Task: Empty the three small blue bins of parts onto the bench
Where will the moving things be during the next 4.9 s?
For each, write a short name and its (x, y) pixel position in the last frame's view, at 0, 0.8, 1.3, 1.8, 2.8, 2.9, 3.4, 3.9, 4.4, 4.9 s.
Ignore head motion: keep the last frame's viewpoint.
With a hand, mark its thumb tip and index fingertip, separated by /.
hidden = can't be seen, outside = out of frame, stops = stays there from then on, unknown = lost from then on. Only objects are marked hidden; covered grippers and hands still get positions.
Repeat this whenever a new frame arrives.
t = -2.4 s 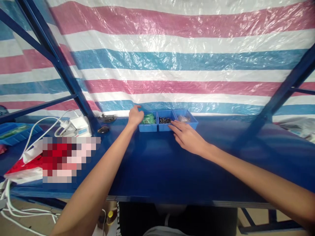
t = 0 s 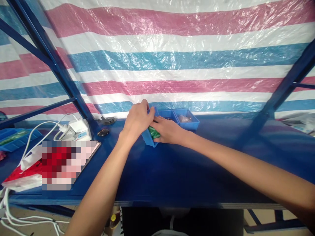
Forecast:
small blue plastic bin: (149, 134) (148, 128) (155, 124) (154, 122) (152, 119) stops
bunch of green parts packets: (154, 133) (163, 144) (169, 154) (171, 154) (171, 154) (171, 154) (171, 154) (174, 149) (179, 146) (180, 146)
right hand: (155, 140)/(144, 123) (175, 155)/(167, 143) (174, 171)/(164, 135) (175, 136)/(171, 132) (179, 130)/(176, 128) (185, 123)/(181, 122) (189, 124)/(182, 123) (181, 137)/(177, 134) (188, 130)/(190, 130) (191, 138)/(189, 135)

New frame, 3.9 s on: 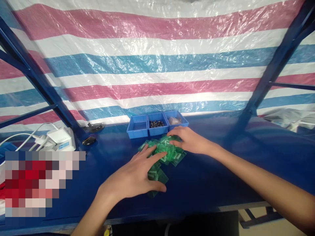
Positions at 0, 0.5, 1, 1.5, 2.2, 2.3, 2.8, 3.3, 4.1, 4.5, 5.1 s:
small blue plastic bin: (176, 121) (176, 121) (176, 121) (176, 121) (175, 122) (176, 121) (177, 113) (162, 120) (161, 123) (165, 120) (165, 123)
bunch of green parts packets: (164, 154) (168, 150) (169, 151) (169, 153) (164, 157) stops
bunch of clear parts packets: (174, 121) (174, 121) (174, 121) (174, 121) (174, 120) (174, 120) (176, 114) (163, 123) (166, 131) (155, 127) (152, 145)
left hand: (167, 186)/(166, 151) (165, 161)/(164, 146) (168, 169)/(172, 151) (161, 155)/(161, 137) (149, 129)/(153, 127) (148, 129)/(153, 127) (155, 126)/(156, 114) (167, 136)/(160, 112) (162, 135)/(166, 133) (158, 129)/(155, 126) (154, 141)/(149, 136)
right hand: (170, 141)/(167, 137) (177, 133)/(179, 133) (181, 141)/(178, 138) (183, 127)/(183, 126) (184, 121)/(185, 124) (185, 121)/(186, 124) (190, 114)/(193, 118) (177, 122)/(181, 125) (175, 123)/(180, 127) (177, 120)/(183, 123) (174, 129)/(175, 125)

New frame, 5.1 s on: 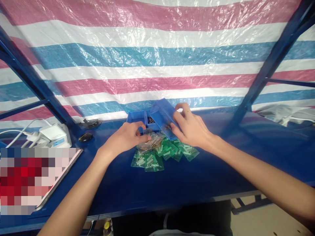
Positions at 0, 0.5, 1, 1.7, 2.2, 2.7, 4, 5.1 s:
small blue plastic bin: (150, 121) (150, 121) (150, 121) (150, 121) (150, 121) (150, 121) (156, 120) (161, 113)
small blue plastic bin: (165, 117) (163, 113) (168, 112) (166, 107) (180, 108) (175, 116) (178, 118) (178, 118)
bunch of clear parts packets: (152, 140) (159, 139) (169, 138) stops
heap of small black parts: (150, 121) (150, 121) (150, 121) (150, 121) (150, 121) (150, 121) (156, 119) (159, 111)
left hand: (153, 137)/(148, 132) (174, 142)/(171, 119) (174, 140)/(173, 129) (173, 136)/(174, 123) (168, 133)/(166, 130) (150, 124)/(152, 122) (150, 125)/(152, 124) (157, 121)/(156, 119)
right hand: (173, 124)/(174, 120) (174, 127)/(174, 122) (179, 122)/(181, 115) (182, 117)/(186, 113) (191, 106)/(192, 108) (184, 113)/(183, 119) (179, 113)/(182, 120) (177, 104)/(172, 114)

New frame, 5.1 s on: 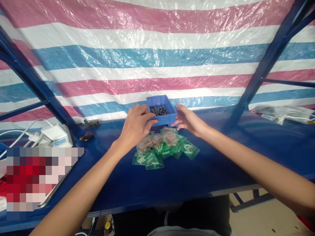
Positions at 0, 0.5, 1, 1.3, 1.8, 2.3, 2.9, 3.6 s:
small blue plastic bin: (161, 111) (166, 113) (170, 115) (166, 118) (156, 121) (154, 123) (156, 111) (155, 118)
heap of small black parts: (159, 110) (165, 117) (171, 123) (166, 125) (157, 142) stops
left hand: (157, 120)/(156, 118) (165, 140)/(159, 134) (149, 137)/(157, 134) (156, 147)/(156, 140) (168, 148)/(149, 131) (167, 148)/(155, 133) (151, 121)/(152, 117) (148, 122)/(152, 123)

